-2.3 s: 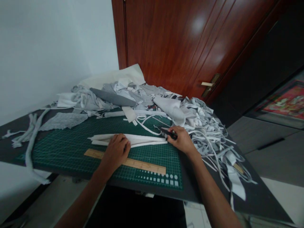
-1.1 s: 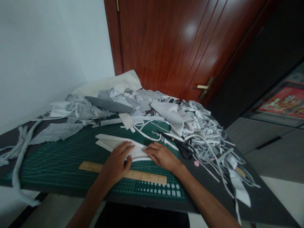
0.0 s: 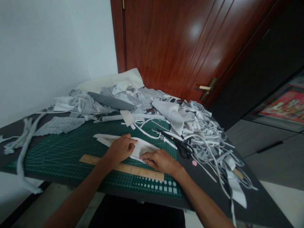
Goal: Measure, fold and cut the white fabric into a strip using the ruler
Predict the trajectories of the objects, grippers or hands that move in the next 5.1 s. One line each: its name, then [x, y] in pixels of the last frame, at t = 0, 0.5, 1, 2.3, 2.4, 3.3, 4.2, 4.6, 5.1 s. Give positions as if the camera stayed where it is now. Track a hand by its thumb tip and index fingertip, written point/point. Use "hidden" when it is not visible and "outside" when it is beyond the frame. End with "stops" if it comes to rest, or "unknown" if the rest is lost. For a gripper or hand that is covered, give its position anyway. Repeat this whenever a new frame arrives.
long white fabric piece: [137, 148] [138, 144] [137, 146] [132, 150] [132, 151] [130, 148] [130, 149] [131, 151] [132, 153]
wooden ruler: [122, 168] [122, 168] [125, 172] [136, 146] [134, 145] [126, 152] [128, 153] [128, 151] [123, 153]
left hand: [132, 144]/[137, 143] [138, 160]/[146, 165] [139, 163]/[149, 169] [138, 145]/[142, 143] [140, 148]/[142, 147] [150, 151]/[148, 150] [149, 152]/[152, 150] [147, 153]/[152, 150] [150, 152]/[150, 150]
right hand: [145, 161]/[140, 161] [149, 167]/[146, 167] [157, 180]/[156, 179] [169, 152]/[165, 151] [166, 152]/[162, 151] [159, 156]/[153, 154] [160, 155]/[154, 154] [161, 155]/[154, 152] [153, 157]/[145, 152]

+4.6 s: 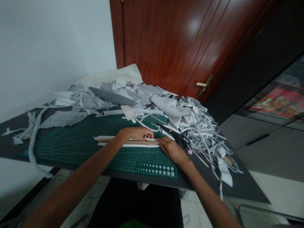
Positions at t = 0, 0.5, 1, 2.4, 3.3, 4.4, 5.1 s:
long white fabric piece: [132, 142] [133, 144] [135, 141] [135, 146] [137, 141] stops
wooden ruler: [130, 142] [125, 144] [132, 144] [139, 156] [142, 151] [139, 147] [136, 149]
left hand: [147, 143]/[151, 141] [149, 143]/[150, 141] [138, 140]/[139, 140] [138, 139]/[140, 139] [145, 152]/[146, 155] [135, 149]/[140, 149] [128, 149]/[135, 148]
right hand: [160, 145]/[154, 143] [152, 147]/[145, 143] [156, 145]/[151, 142] [157, 157]/[146, 153] [156, 148]/[146, 148] [165, 145]/[159, 143] [165, 149]/[160, 146]

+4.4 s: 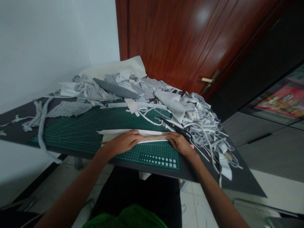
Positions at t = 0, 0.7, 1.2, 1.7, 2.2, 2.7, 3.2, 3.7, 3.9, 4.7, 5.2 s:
long white fabric piece: [142, 134] [141, 135] [140, 140] [141, 141] [142, 141] [141, 141] [143, 140] [143, 140] [144, 140] [143, 143] [143, 144]
wooden ruler: [143, 139] [139, 140] [137, 148] [136, 148] [136, 148] [136, 148] [141, 145] [144, 148] [144, 147] [151, 153] [149, 157]
left hand: [139, 140]/[143, 141] [132, 141]/[138, 140] [128, 149]/[139, 147] [126, 151]/[137, 146] [126, 149]/[138, 146] [126, 150]/[138, 146] [131, 149]/[143, 144] [136, 150]/[147, 145] [139, 149]/[147, 144] [142, 157]/[152, 152] [141, 160]/[152, 154]
right hand: [168, 138]/[162, 136] [168, 142]/[163, 139] [166, 144]/[163, 143] [164, 144]/[159, 148] [171, 149]/[166, 152] [174, 147]/[169, 149] [176, 145]/[171, 144] [176, 149]/[171, 147] [176, 148]/[172, 146] [150, 143]/[146, 144] [153, 148]/[150, 147]

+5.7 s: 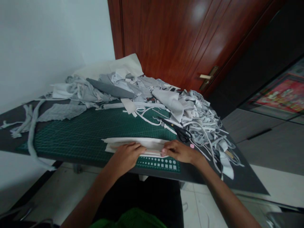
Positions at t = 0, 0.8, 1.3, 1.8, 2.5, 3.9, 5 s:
wooden ruler: [147, 155] [147, 147] [146, 146] [146, 147] [145, 154] [145, 160] [145, 158]
left hand: [139, 154]/[144, 154] [139, 147]/[144, 145] [137, 146]/[144, 143] [138, 147]/[144, 146] [137, 153]/[142, 153] [133, 158]/[140, 158] [132, 157]/[138, 156]
right hand: [161, 152]/[163, 158] [163, 149]/[161, 150] [167, 144]/[165, 145] [156, 143]/[152, 145] [149, 141]/[147, 144] [149, 142]/[148, 144] [175, 150]/[173, 155]

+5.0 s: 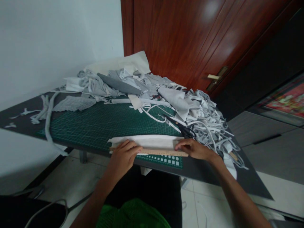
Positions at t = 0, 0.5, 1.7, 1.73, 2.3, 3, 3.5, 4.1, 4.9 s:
long white fabric piece: [148, 143] [148, 141] [147, 140] [147, 140] [147, 141] [148, 137] [147, 138] stops
wooden ruler: [149, 151] [149, 148] [147, 146] [147, 146] [147, 151] [148, 143] [147, 146] [147, 150] [148, 152]
left hand: [136, 149]/[142, 149] [136, 147]/[142, 146] [137, 146]/[143, 145] [137, 146]/[143, 145] [137, 150]/[143, 150] [138, 143]/[144, 142] [137, 146]/[143, 146] [135, 150]/[143, 147] [141, 158]/[143, 149]
right hand: [178, 146]/[175, 151] [175, 146]/[179, 152] [163, 144]/[160, 146] [161, 144]/[159, 146] [155, 139]/[154, 140] [150, 140]/[145, 137] [150, 138]/[144, 136] [149, 138]/[144, 137] [164, 146]/[160, 146]

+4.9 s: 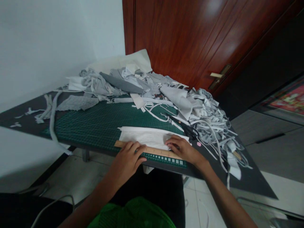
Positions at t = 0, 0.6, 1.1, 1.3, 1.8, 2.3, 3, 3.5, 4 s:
left hand: [145, 156]/[147, 148] [144, 151]/[145, 150] [137, 150]/[146, 147] [137, 150]/[147, 147] [140, 148]/[147, 146] [141, 148]/[147, 149] [143, 154]/[147, 149] [145, 159]/[149, 148] [147, 155]/[150, 148]
right hand: [168, 145]/[164, 145] [186, 151]/[184, 152] [189, 150]/[187, 150] [190, 150]/[188, 151] [193, 152]/[191, 152] [193, 151]/[191, 152] [164, 147]/[160, 148] [176, 150]/[171, 147] [191, 157]/[188, 156]

